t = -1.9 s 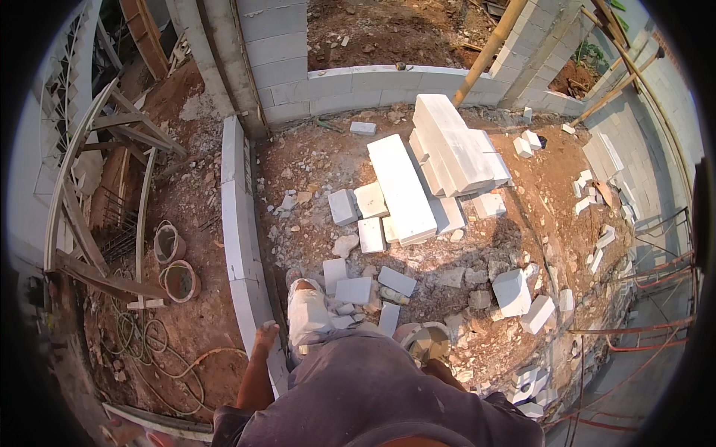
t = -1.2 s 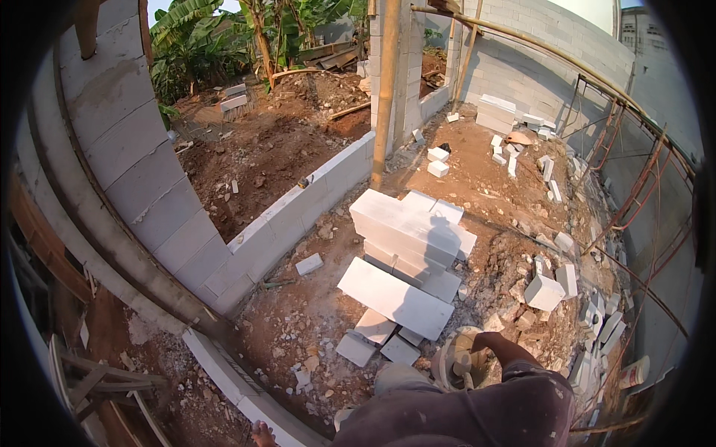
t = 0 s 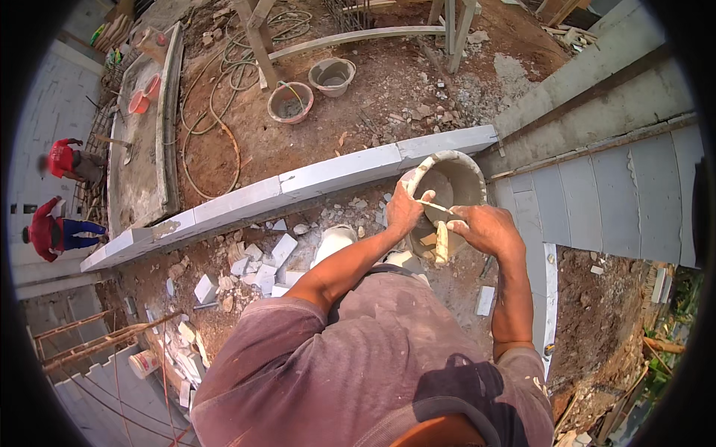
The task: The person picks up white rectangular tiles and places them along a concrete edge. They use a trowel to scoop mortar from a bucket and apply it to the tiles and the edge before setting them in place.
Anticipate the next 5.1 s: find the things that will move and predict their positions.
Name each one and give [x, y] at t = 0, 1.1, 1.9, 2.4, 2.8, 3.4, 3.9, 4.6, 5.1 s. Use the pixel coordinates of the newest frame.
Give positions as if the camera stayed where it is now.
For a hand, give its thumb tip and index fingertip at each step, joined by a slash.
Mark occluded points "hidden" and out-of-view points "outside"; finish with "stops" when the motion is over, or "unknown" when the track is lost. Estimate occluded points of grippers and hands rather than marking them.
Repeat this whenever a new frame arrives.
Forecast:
pink mortar bucket with yellow handle: [445, 201] [217, 251] [192, 242] [197, 275] [206, 283] [215, 272] [205, 273] stops
mortar trowel with pale handle: [442, 231] [228, 233] [214, 219] [203, 254] [197, 236] [190, 216] [187, 226] [219, 245] [207, 209]
left hand: [432, 199]/[409, 183] [210, 258]/[206, 259] [185, 253]/[186, 258] [197, 290]/[197, 294] [210, 293]/[208, 297] [215, 277]/[216, 278] [206, 276]/[208, 277] [205, 275]/[206, 276] [201, 274]/[202, 275]
right hand: [453, 227]/[457, 216] [247, 223]/[238, 221] [224, 209]/[216, 210] [214, 242]/[214, 240] [208, 236]/[207, 230] [206, 217]/[197, 210] [204, 230]/[196, 224] [226, 242]/[227, 237] [221, 212]/[217, 203]

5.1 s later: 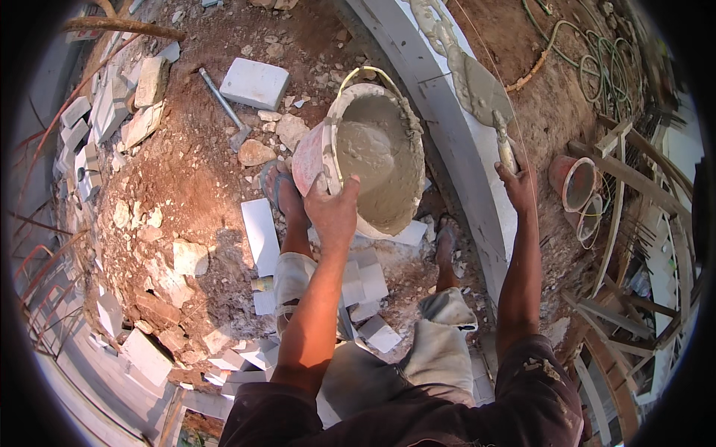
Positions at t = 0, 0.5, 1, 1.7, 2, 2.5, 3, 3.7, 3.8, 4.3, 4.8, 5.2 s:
pink mortar bucket with yellow handle: [364, 162] [363, 161] [375, 157] [382, 166] [378, 166] [388, 160] [397, 164] [398, 172] [397, 172] [402, 169] stops
mortar trowel with pale handle: [490, 105] [497, 87] [405, 165] [503, 113] [500, 135] [413, 172] [504, 154] [521, 143] [517, 147] [404, 183] [508, 211] [525, 226]
left hand: [353, 174]/[342, 163] [358, 176]/[349, 169] [380, 187]/[367, 175] [376, 183]/[368, 173] [377, 180]/[366, 173] [383, 186]/[368, 179] [379, 183]/[368, 169] [386, 188]/[371, 174] [383, 189]/[373, 178] [394, 195]/[385, 188] [387, 188]/[378, 174] [383, 188]/[373, 176]
right hand: [498, 165]/[508, 143] [498, 150]/[510, 124] [427, 207]/[425, 178] [504, 168]/[516, 143] [499, 201]/[510, 173] [440, 222]/[436, 196] [508, 210]/[514, 190] [512, 202]/[524, 179] [509, 204]/[522, 182] [423, 230]/[424, 204] [506, 268]/[517, 248] [514, 271]/[527, 255]

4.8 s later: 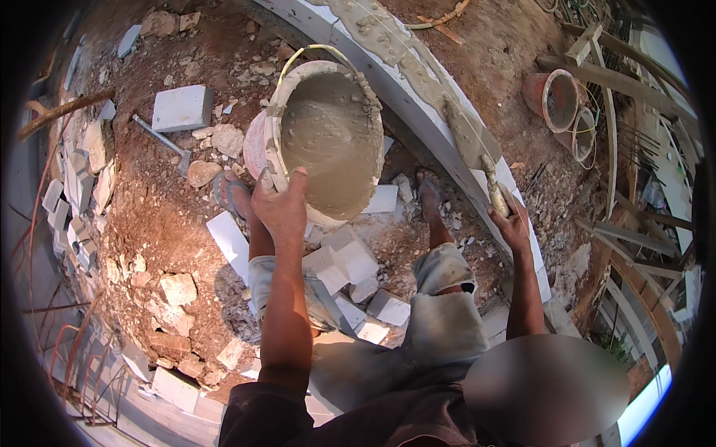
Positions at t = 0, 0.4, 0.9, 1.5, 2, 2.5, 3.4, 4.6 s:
pink mortar bucket with yellow handle: [319, 142] [315, 146] [315, 149] [351, 176] [376, 210] [422, 237] [462, 278] [444, 298]
mortar trowel with pale handle: [473, 148] [501, 159] [478, 113] [377, 186] [495, 190] [488, 171] [473, 231] [517, 213]
left hand: [298, 171]/[286, 158] [295, 172]/[283, 162] [300, 170]/[291, 161] [325, 212]/[311, 198] [347, 253]/[317, 227] [394, 277]/[384, 270] [455, 297]/[442, 289] [434, 316]/[425, 310]
right hand: [488, 214]/[496, 188] [501, 215]/[511, 193] [483, 177]/[489, 151] [429, 239]/[416, 208] [505, 238]/[510, 214] [495, 206]/[497, 186] [492, 258]/[489, 243] [517, 251]/[525, 232]

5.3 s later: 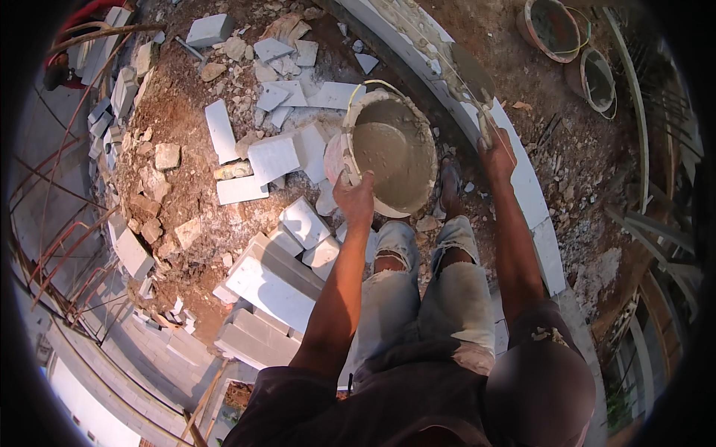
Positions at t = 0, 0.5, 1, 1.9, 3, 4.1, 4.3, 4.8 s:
pink mortar bucket with yellow handle: [383, 154] [379, 154] [392, 168] [428, 213] [451, 225] [475, 250] [479, 257] [466, 243]
mortar trowel with pale handle: [477, 87] [408, 162] [485, 127] [497, 154] [519, 176] [482, 226] [478, 242] [533, 207]
left hand: [369, 172]/[363, 162] [381, 183]/[368, 170] [373, 188]/[362, 177] [414, 227]/[407, 216] [434, 242]/[421, 229] [467, 266]/[456, 255] [468, 274]/[458, 265] [452, 256]/[446, 247]
right hand: [480, 141]/[488, 115] [428, 202]/[426, 174] [494, 181]/[499, 156] [497, 209]/[505, 191] [518, 215]/[527, 196] [493, 261]/[493, 242] [496, 271]/[494, 248] [530, 245]/[537, 227]

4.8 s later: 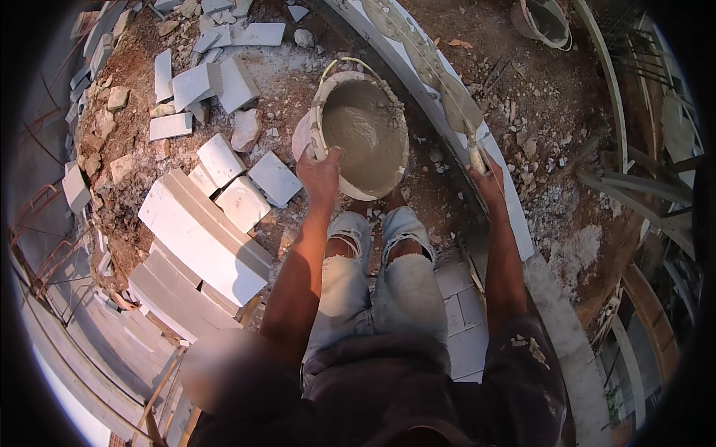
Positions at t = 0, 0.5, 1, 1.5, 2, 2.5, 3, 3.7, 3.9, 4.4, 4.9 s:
pink mortar bucket with yellow handle: [355, 136] [332, 156] [345, 161] [381, 175] [372, 189] [369, 185] [383, 190] [404, 194] [406, 204] [431, 216] [444, 224]
mortar trowel with pale handle: [464, 118] [477, 107] [387, 163] [412, 183] [483, 150] [488, 133] [419, 185] [483, 176] [494, 183] [502, 159] [460, 211]
left hand: [335, 150]/[328, 141] [316, 168]/[309, 160] [336, 179]/[327, 173] [353, 191]/[346, 183] [349, 202]/[341, 196] [350, 199]/[345, 189] [384, 217]/[371, 205] [386, 206]/[380, 198] [387, 215]/[382, 208] [410, 228]/[404, 222] [438, 241]/[425, 232]
right hand: [468, 167]/[476, 147] [479, 156]/[486, 134] [414, 220]/[413, 193] [444, 236]/[441, 207] [488, 197]/[496, 177] [489, 182]/[496, 162] [429, 231]/[423, 207] [483, 222]/[492, 204] [492, 224]/[502, 206] [502, 203]/[506, 185] [466, 254]/[466, 236]

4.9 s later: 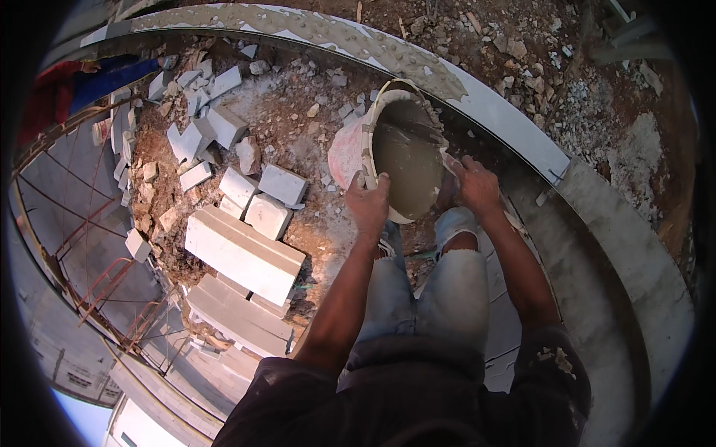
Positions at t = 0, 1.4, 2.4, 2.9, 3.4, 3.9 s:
pink mortar bucket with yellow handle: [389, 154] [394, 166] [390, 158] [371, 163] [375, 173] [384, 172]
mortar trowel with pale handle: [427, 139] [495, 106] [435, 165] [512, 126] [512, 123] [419, 173]
left hand: [385, 174]/[374, 171] [379, 184]/[372, 181] [365, 176]/[357, 171] [348, 181]/[340, 177] [351, 191]/[345, 187] [380, 192]/[373, 189]
right hand: [461, 186]/[449, 163] [507, 161]/[512, 137] [478, 213]/[472, 187] [526, 179]/[527, 155] [519, 171]/[521, 149] [451, 204]/[442, 176]

